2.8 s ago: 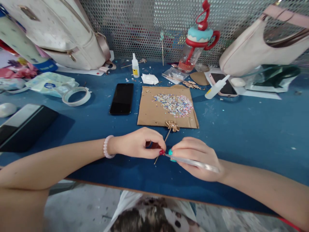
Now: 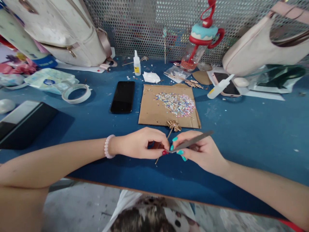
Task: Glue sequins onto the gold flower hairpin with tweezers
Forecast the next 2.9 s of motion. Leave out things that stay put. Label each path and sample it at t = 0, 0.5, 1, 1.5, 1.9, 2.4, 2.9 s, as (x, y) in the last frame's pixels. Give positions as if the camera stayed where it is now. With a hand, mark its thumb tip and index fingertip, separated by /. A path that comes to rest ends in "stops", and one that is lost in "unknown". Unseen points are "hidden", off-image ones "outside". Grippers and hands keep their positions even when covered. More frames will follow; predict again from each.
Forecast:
silver metal tweezers: (191, 142) (193, 144) (193, 144) (194, 144) (193, 146) (195, 161) (199, 168)
left hand: (166, 153)/(166, 154) (167, 158)/(168, 160) (166, 159)/(165, 162) (166, 159)/(164, 162) (166, 160)/(165, 163) (165, 158)/(163, 161) (165, 155)/(164, 163)
right hand: (178, 151)/(175, 147) (176, 152)/(179, 151) (175, 149)/(180, 152) (176, 146)/(178, 152) (176, 149)/(177, 154) (175, 160)/(177, 163) (188, 166)/(178, 163)

